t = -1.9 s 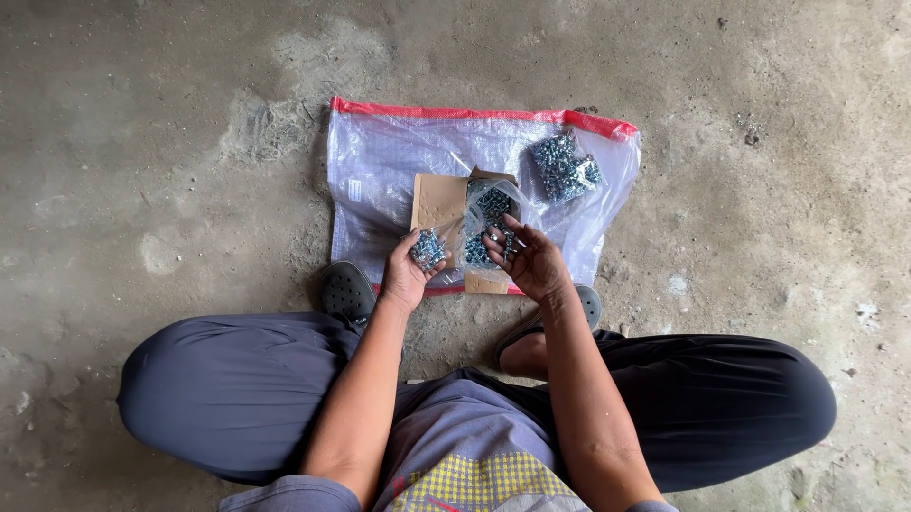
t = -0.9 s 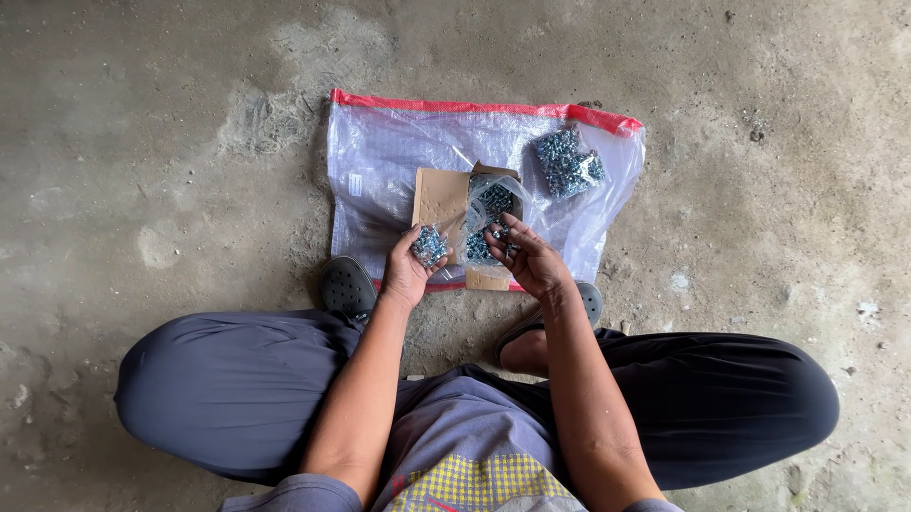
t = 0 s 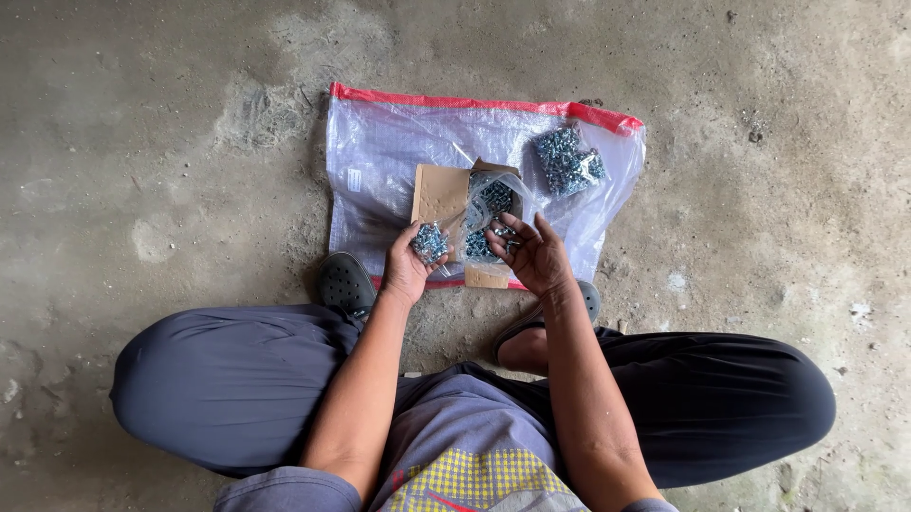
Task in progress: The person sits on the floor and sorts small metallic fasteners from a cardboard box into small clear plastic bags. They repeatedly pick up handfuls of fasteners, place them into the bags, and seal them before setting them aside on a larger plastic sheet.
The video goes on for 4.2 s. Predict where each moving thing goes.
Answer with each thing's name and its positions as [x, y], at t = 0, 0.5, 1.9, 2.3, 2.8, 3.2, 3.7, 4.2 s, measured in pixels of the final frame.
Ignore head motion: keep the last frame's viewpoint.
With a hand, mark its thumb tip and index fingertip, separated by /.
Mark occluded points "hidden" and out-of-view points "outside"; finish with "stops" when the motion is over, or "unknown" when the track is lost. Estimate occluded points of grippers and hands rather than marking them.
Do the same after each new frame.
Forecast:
small clear plastic bag of fasteners: [428, 243] [447, 247] [452, 247] [449, 248] [456, 244] [461, 238] [446, 229] [452, 228]
left hand: [417, 221]/[431, 224] [441, 216]/[446, 227] [444, 219]/[458, 226] [439, 218]/[454, 227] [441, 215]/[453, 223] [447, 208]/[455, 217] [441, 212]/[445, 215] [458, 218]/[452, 218]
right hand: [537, 214]/[503, 214] [502, 236]/[497, 227] [499, 238]/[476, 225] [500, 214]/[514, 182] [499, 241]/[495, 221] [508, 172]/[498, 180] [463, 238]/[478, 218] [483, 243]/[490, 246]

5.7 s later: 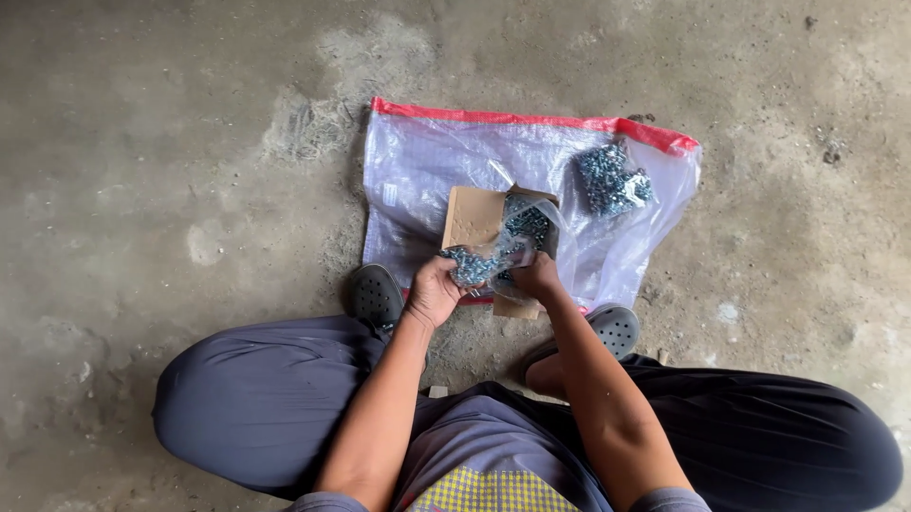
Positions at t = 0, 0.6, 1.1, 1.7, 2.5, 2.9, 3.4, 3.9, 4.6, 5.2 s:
small clear plastic bag of fasteners: [471, 266] [466, 259] [468, 261] [463, 259] [458, 261] [465, 252] [480, 257] [485, 257] [474, 250] [464, 237]
left hand: [459, 253]/[461, 248] [446, 243]/[463, 241] [444, 242]/[459, 239] [439, 241]/[456, 240] [435, 244]/[450, 241] [445, 236]/[457, 233] [459, 237]/[473, 233] [460, 239]/[477, 235] [455, 238]/[474, 230] [468, 228]/[466, 221]
right hand: [509, 262]/[518, 261] [556, 240]/[530, 231] [558, 220]/[547, 240] [515, 265]/[523, 269] [519, 258]/[521, 260] [533, 250]/[533, 245] [524, 255]/[519, 243] [506, 264]/[484, 246] [527, 235]/[518, 225] [508, 268]/[515, 254]

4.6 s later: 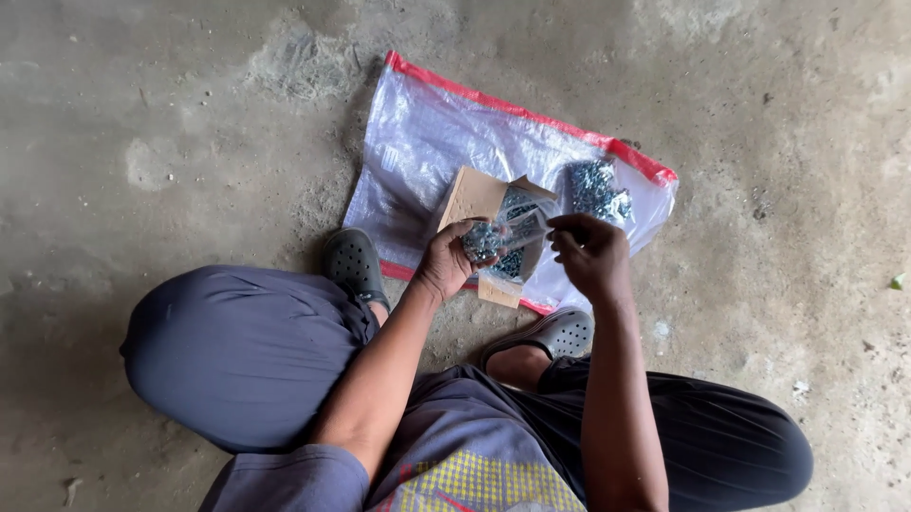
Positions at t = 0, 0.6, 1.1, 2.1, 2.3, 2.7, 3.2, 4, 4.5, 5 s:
small clear plastic bag of fasteners: [487, 239] [477, 224] [481, 226] [468, 241] [468, 240] [468, 235] [473, 230] [479, 230] [489, 237] [496, 243]
left hand: [472, 223]/[489, 219] [484, 216]/[480, 209] [474, 207]/[480, 210] [458, 223]/[466, 223] [457, 222]/[465, 221] [455, 216]/[464, 217] [460, 213]/[471, 211] [467, 213]/[478, 211] [475, 218]/[489, 212] [479, 226]/[492, 219]
right hand: [556, 234]/[547, 222] [490, 263]/[497, 251] [499, 250]/[498, 243] [557, 247]/[547, 257] [535, 235]/[529, 250] [498, 262]/[497, 268] [500, 245]/[495, 246] [566, 243]/[550, 242] [624, 204]/[588, 215] [622, 215]/[567, 229]

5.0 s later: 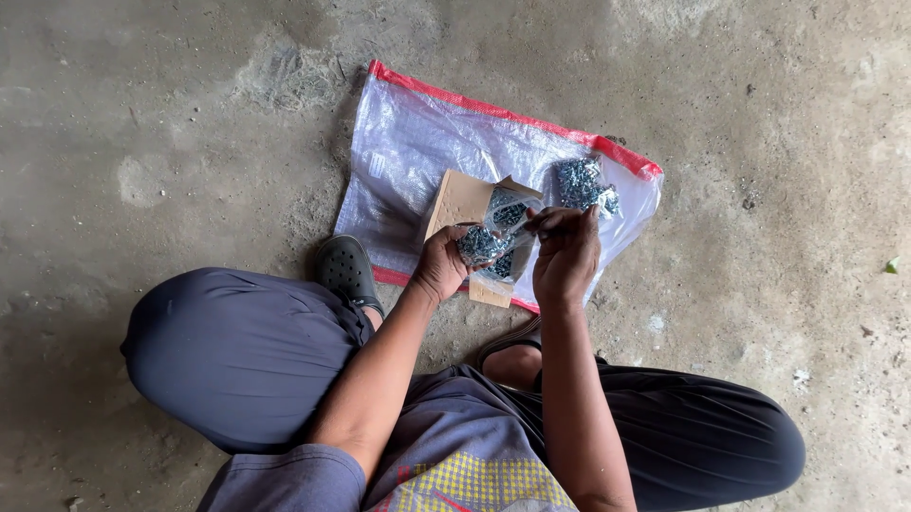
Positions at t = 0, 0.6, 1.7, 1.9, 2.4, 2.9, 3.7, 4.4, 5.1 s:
small clear plastic bag of fasteners: [484, 245] [498, 233] [457, 234] [458, 232] [489, 241] [572, 230] [711, 170] [718, 106] [725, 115]
left hand: [466, 228]/[479, 220] [475, 219]/[490, 214] [441, 212]/[454, 208] [442, 212]/[453, 207] [472, 223]/[487, 217] [573, 249]/[579, 212] [726, 214]/[716, 168] [710, 151]/[726, 55] [717, 128]/[719, 76]
right hand: [600, 211]/[547, 227] [555, 236]/[549, 222] [485, 258]/[481, 259] [514, 253]/[515, 249] [556, 235]/[557, 219] [631, 262]/[630, 266] [762, 166]/[749, 150] [701, 153]/[717, 135] [713, 151]/[716, 122]

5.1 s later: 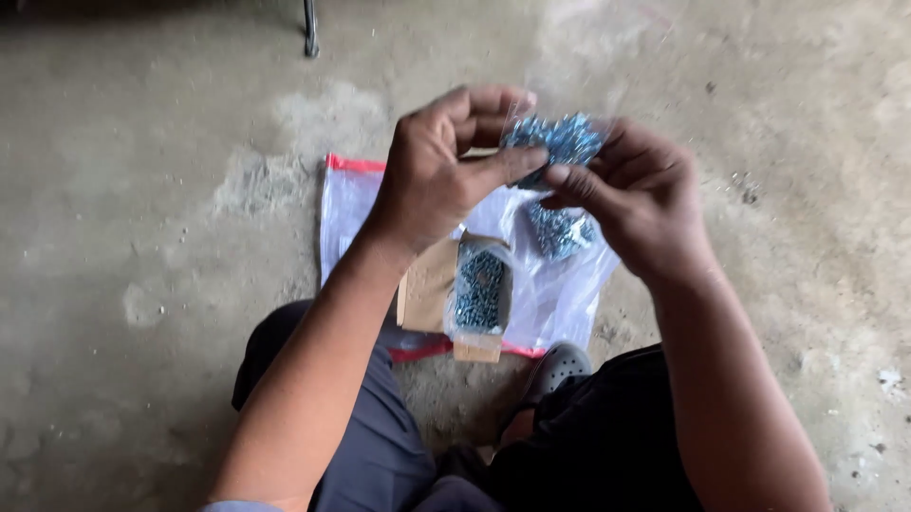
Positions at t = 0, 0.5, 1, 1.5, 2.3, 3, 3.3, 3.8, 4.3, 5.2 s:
small clear plastic bag of fasteners: [552, 142] [543, 164] [514, 249] [494, 281] [498, 289] [496, 301] [495, 307] [496, 314] [502, 319] [498, 325]
thin white adhesive backing strip: hidden hidden hidden hidden hidden hidden [516, 247] [514, 253] [524, 258] [508, 276]
left hand: [541, 159]/[531, 108] [535, 170]/[528, 133] [512, 213]/[511, 207] [485, 254]/[483, 254] [504, 294]/[492, 257] [498, 270]/[496, 266] [497, 270]/[499, 270] [498, 274]/[508, 280] [501, 277]/[512, 279] [512, 300]/[526, 290]
right hand: [555, 180]/[554, 150] [541, 189]/[550, 166] [533, 226]/[529, 220] [482, 299]/[499, 284] [482, 311]/[505, 294] [501, 308]/[516, 283] [517, 285]/[511, 288] [533, 285]/[527, 283] [542, 284]/[533, 289] [516, 289]/[517, 279]

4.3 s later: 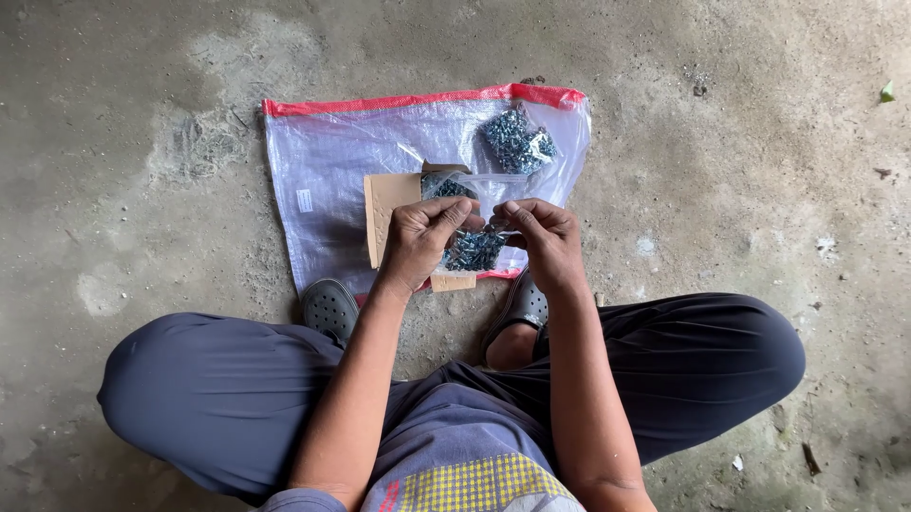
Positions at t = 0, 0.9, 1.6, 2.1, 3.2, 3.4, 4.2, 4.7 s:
small clear plastic bag of fasteners: [474, 242] [471, 247] [469, 253] [457, 235] [453, 231] [454, 229] [457, 239] [467, 249]
thin white adhesive backing strip: [487, 178] [474, 197] [492, 218] hidden [575, 202] [569, 216] hidden hidden
left hand: [467, 200]/[478, 201] [481, 221]/[493, 209] [477, 229]/[494, 215] [455, 208]/[470, 199] [441, 193]/[450, 183] [442, 195]/[451, 183] [455, 202]/[461, 189] [465, 212]/[467, 203]
right hand: [508, 202]/[500, 209] [483, 209]/[482, 198] [497, 209]/[501, 214] [617, 177]/[610, 172] [559, 203]/[574, 192] [542, 215]/[564, 211] [485, 232]/[476, 214] [499, 214]/[490, 201]

